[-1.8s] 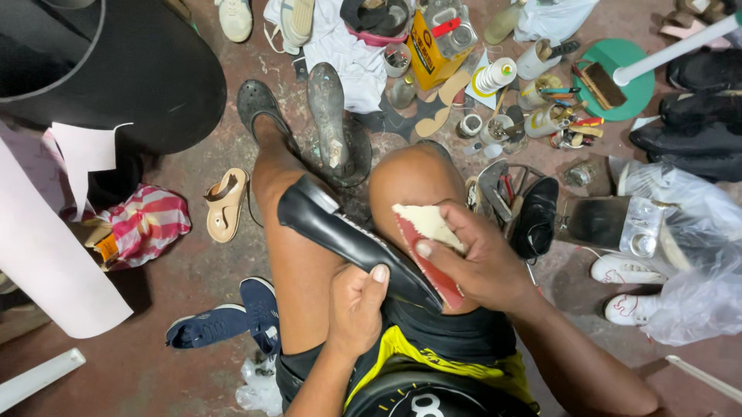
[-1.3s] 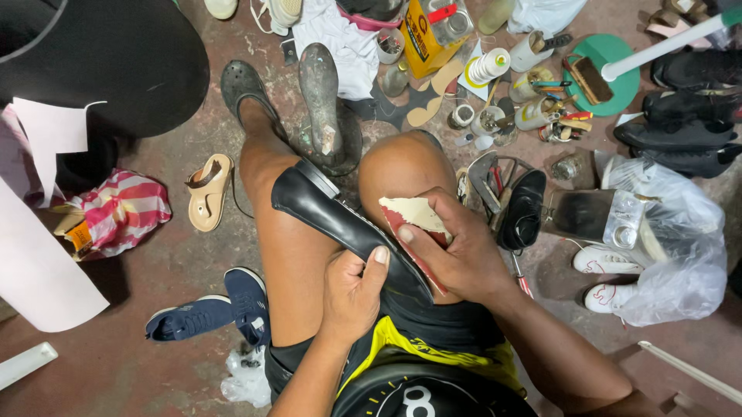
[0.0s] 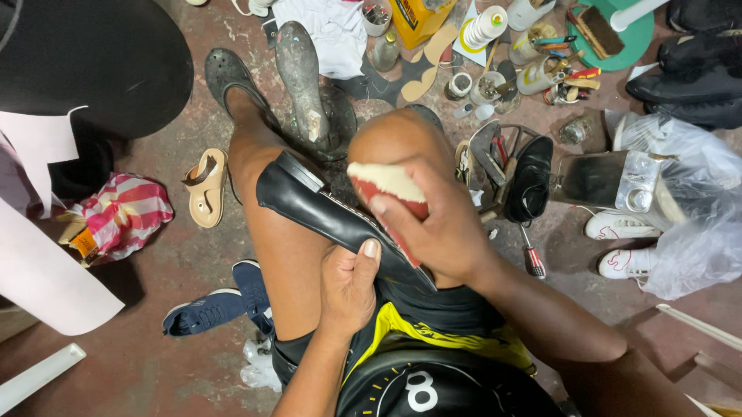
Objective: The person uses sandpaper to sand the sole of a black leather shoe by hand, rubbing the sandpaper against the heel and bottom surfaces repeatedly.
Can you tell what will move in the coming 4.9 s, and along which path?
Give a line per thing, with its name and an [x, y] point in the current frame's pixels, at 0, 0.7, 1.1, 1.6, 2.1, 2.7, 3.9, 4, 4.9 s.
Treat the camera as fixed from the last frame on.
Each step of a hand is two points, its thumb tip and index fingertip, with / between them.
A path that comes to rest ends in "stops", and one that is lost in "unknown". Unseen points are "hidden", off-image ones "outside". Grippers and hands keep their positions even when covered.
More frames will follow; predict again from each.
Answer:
red and cream sandpaper piece: [390, 199] [393, 227] [387, 222] [387, 189] [387, 220] [393, 230] [388, 231] [390, 230] [381, 217]
left hand: [373, 241]/[389, 242] [364, 245]/[382, 241] [361, 245]/[378, 228] [357, 241]/[376, 249] [363, 244]/[381, 230] [365, 246]/[384, 242] [368, 250]/[385, 242] [369, 253]/[387, 248] [367, 253]/[381, 237]
right hand: [380, 200]/[386, 176] [383, 234]/[380, 207] [379, 234]/[374, 207] [378, 193]/[386, 177] [382, 227]/[384, 206] [375, 232]/[373, 205] [373, 238]/[371, 201] [376, 235]/[371, 200] [376, 232]/[375, 199]

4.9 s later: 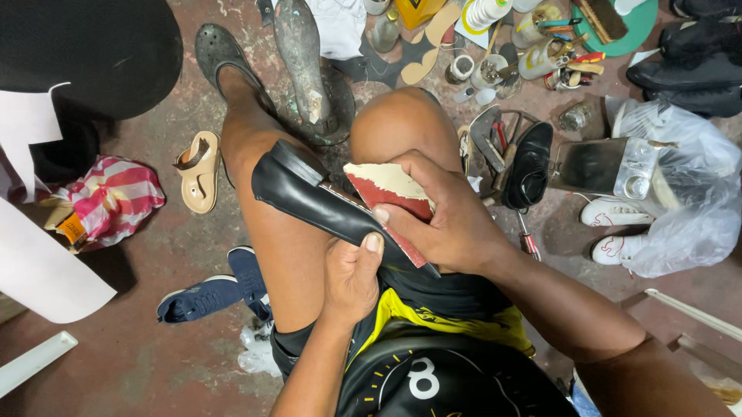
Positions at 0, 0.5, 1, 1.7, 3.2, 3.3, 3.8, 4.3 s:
black leather shoe: [340, 212] [337, 207] [336, 208] [337, 208] [347, 206] [348, 205] [349, 206] [354, 203]
red and cream sandpaper piece: [390, 202] [407, 221] [391, 207] [382, 194] [410, 203] [403, 185] [409, 201] [419, 203]
left hand: [374, 238]/[388, 222] [370, 231]/[391, 227] [367, 230]/[388, 226] [371, 229]/[386, 218] [384, 230]/[393, 236] [389, 234]/[394, 244] [388, 233]/[392, 246] [390, 235]/[401, 237]
right hand: [384, 217]/[383, 182] [398, 229]/[392, 191] [389, 224]/[382, 191] [373, 205]/[364, 166] [405, 225]/[401, 187] [402, 218]/[401, 180] [408, 229]/[400, 186] [412, 226]/[411, 191]

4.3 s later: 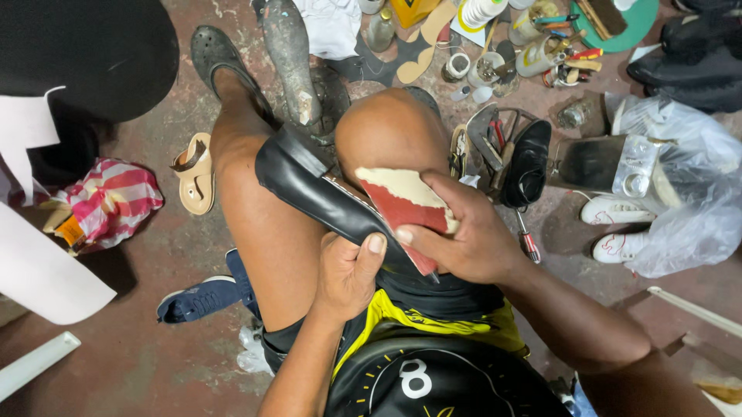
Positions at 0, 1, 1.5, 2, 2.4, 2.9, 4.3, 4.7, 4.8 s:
black leather shoe: [342, 207] [347, 212] [349, 213] [343, 204] [342, 204] [343, 201] [335, 216] [324, 207] [326, 212]
red and cream sandpaper piece: [407, 206] [404, 200] [400, 193] [400, 195] [398, 202] [395, 154] [412, 194] [409, 203] [409, 206]
left hand: [378, 239]/[391, 240] [389, 242]/[395, 249] [388, 245]/[393, 252] [371, 230]/[392, 224] [376, 228]/[394, 225] [370, 223]/[388, 231] [340, 243]/[367, 233] [368, 245]/[377, 249] [371, 248]/[383, 238]
right hand: [400, 230]/[399, 194] [399, 228]/[393, 184] [391, 214]/[386, 169] [401, 223]/[393, 186] [398, 229]/[400, 191] [393, 191]/[391, 150] [387, 240]/[388, 158] [385, 248]/[378, 182] [390, 246]/[379, 183]

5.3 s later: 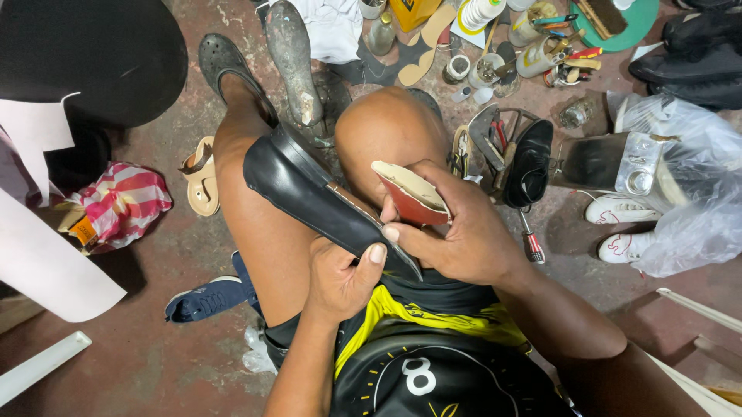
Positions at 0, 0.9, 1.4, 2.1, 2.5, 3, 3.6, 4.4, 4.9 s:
black leather shoe: [330, 205] [335, 194] stops
red and cream sandpaper piece: [413, 195] [385, 184] [384, 180] [413, 177] [395, 186] [396, 193] [395, 187] stops
left hand: [382, 244]/[386, 240] [371, 219]/[377, 204] [368, 215]/[376, 206] [363, 210]/[372, 212] [363, 207]/[371, 200] [359, 210]/[367, 198] [361, 210]/[371, 195] [362, 215]/[372, 199] [358, 218]/[366, 197]
right hand: [391, 232]/[382, 180] [391, 215]/[383, 174] [379, 211]/[381, 186] [417, 205]/[411, 164] [395, 225]/[397, 198] [390, 220]/[395, 167] [394, 216]/[396, 182] [394, 218]/[397, 176] [395, 226]/[399, 202]

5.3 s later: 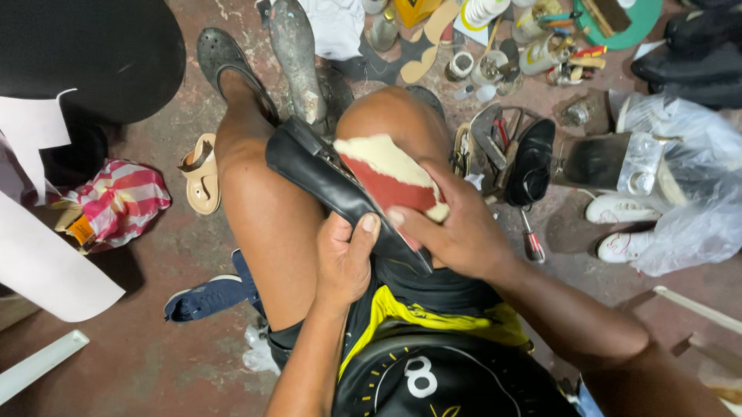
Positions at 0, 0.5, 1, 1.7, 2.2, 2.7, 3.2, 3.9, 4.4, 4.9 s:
black leather shoe: [345, 196] [346, 196] [344, 200] [333, 195] [331, 190] [340, 183] [338, 180] [340, 181] [334, 180] [334, 178]
red and cream sandpaper piece: [393, 178] [399, 175] [373, 169] [410, 185] [402, 176] [416, 168] [408, 157] [425, 172] [412, 174] [422, 173]
left hand: [372, 216]/[382, 196] [370, 224]/[381, 204] [372, 220]/[386, 208] [365, 223]/[373, 213] [367, 208]/[374, 208] [376, 191]/[383, 200] [372, 191]/[379, 200] [399, 207]/[384, 198] [400, 205]/[386, 190] [395, 204]/[379, 193]
right hand: [395, 216]/[395, 181] [400, 204]/[396, 165] [383, 207]/[386, 188] [405, 240]/[416, 163] [405, 219]/[409, 163] [418, 215]/[416, 155] [416, 207]/[409, 155] [425, 214]/[430, 180] [420, 214]/[417, 179] [425, 215]/[426, 181]

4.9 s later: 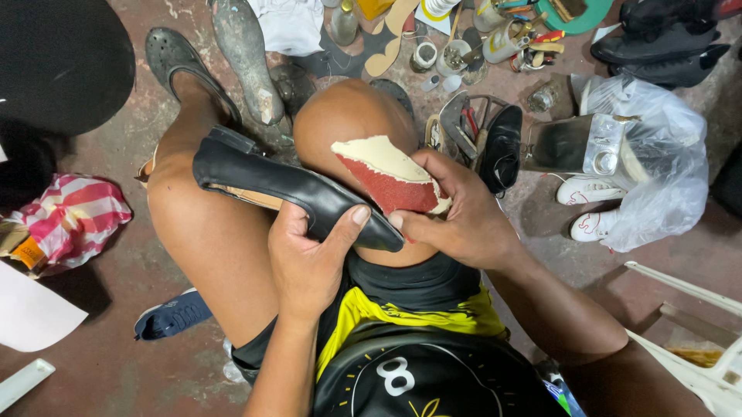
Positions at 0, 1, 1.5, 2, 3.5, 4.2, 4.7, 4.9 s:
red and cream sandpaper piece: [391, 176] [394, 173] [395, 195] [389, 190] [380, 188] [374, 188] [345, 166] [350, 123]
left hand: [363, 209]/[347, 198] [362, 212]/[344, 197] [365, 211]/[349, 199] [365, 217]/[348, 197] [362, 220]/[343, 198] [362, 225]/[344, 200] stops
right hand: [395, 219]/[395, 183] [396, 205]/[386, 170] [393, 228]/[390, 194] [384, 218]/[387, 186] [378, 217]/[382, 189] [372, 214]/[370, 180] [351, 198]/[352, 160] [353, 165]/[349, 122]

